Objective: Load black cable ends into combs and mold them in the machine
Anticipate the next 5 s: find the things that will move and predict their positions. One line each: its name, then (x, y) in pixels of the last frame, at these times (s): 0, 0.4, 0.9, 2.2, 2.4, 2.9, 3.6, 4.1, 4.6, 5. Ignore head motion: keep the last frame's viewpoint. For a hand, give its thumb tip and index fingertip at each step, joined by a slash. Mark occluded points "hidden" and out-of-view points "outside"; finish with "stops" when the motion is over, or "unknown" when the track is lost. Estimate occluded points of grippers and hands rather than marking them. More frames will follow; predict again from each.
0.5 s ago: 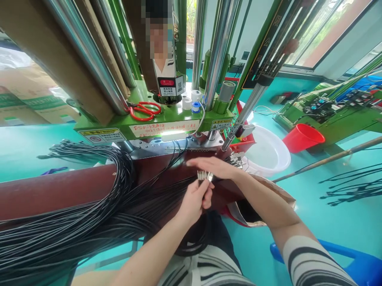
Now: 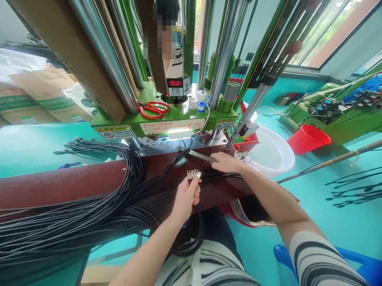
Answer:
black cable bunch with metal plugs: (193, 185) (209, 185) (210, 185) (206, 184) (207, 184) (195, 182) (201, 186) (201, 187) stops
metal comb bar: (203, 157) (210, 166) (210, 163) (211, 164) (209, 165) (210, 165) (206, 167) (204, 170) (206, 168) (203, 169)
left hand: (200, 177)/(199, 181) (218, 184)/(212, 188) (216, 180)/(213, 185) (209, 174)/(207, 181) (211, 175)/(208, 183) (193, 166)/(198, 169) (205, 173)/(202, 182) (204, 172)/(201, 181) (198, 166)/(198, 176) (198, 168)/(195, 177)
right hand: (215, 166)/(212, 165) (223, 175)/(214, 171) (222, 178)/(216, 169) (224, 178)/(217, 169) (222, 179)/(215, 171) (222, 179)/(217, 171) (222, 181)/(214, 174) (218, 184)/(212, 174) (222, 182)/(215, 174) (218, 185)/(212, 174)

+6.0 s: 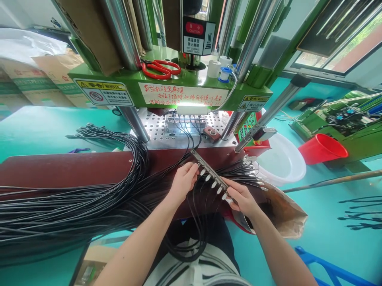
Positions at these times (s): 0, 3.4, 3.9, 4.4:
black cable bunch with metal plugs: (203, 189) (205, 177) stops
metal comb bar: (210, 171) (202, 161) stops
black cable bunch with molded plugs: (191, 137) (191, 139) (192, 136) (202, 147)
left hand: (200, 163)/(196, 173) (193, 129)/(196, 130) (193, 124)/(196, 123) (208, 134)/(211, 136)
right hand: (227, 187)/(219, 178) (206, 119)/(206, 117) unknown

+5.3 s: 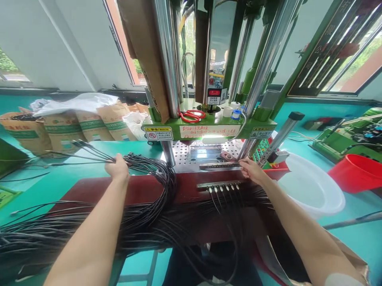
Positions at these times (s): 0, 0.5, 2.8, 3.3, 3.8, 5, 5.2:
black cable bunch with metal plugs: (227, 203) (227, 203) (210, 166) (210, 167) (210, 169) stops
metal comb bar: (220, 184) (220, 184) (208, 150) (207, 150) hidden hidden hidden
black cable bunch with molded plugs: (116, 161) (147, 163) hidden hidden hidden hidden hidden
left hand: (120, 154)/(120, 157) (151, 164)/(148, 172) (203, 148)/(201, 151) (196, 152)/(197, 151) (202, 148)/(200, 147) (206, 149)/(206, 150) (208, 147)/(207, 146)
right hand: (240, 163)/(240, 163) (240, 174)/(234, 170) unknown

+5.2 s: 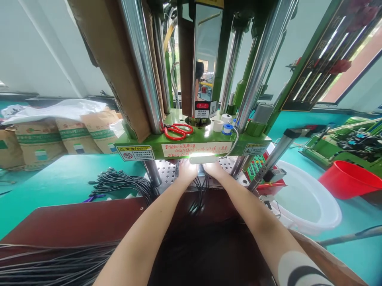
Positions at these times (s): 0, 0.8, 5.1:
black cable bunch with metal plugs: (201, 188) (201, 185) (207, 199)
right hand: (203, 160)/(200, 162) (201, 163)/(200, 164) (264, 261)/(264, 240)

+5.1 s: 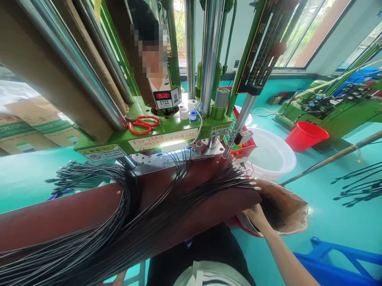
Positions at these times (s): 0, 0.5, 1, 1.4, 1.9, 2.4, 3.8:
black cable bunch with metal plugs: hidden hidden hidden hidden (213, 172) (230, 169) (229, 173)
right hand: (237, 205)/(238, 191) (239, 204)/(241, 193) (242, 205)/(241, 195) (249, 209)/(244, 196) (250, 229)/(238, 216) (237, 160)/(229, 152) (248, 152)/(238, 160)

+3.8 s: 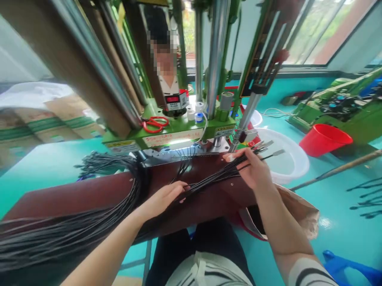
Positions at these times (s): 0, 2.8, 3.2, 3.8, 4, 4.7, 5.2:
black cable bunch with metal plugs: (230, 168) (229, 177) (230, 178) (239, 177) (241, 176) (247, 177) (235, 197)
right hand: (249, 148)/(239, 155) (243, 163)/(239, 167) (248, 164)/(239, 168) (246, 167)/(240, 162) (251, 164)/(245, 160) (273, 157)/(261, 150) (234, 180)/(221, 167)

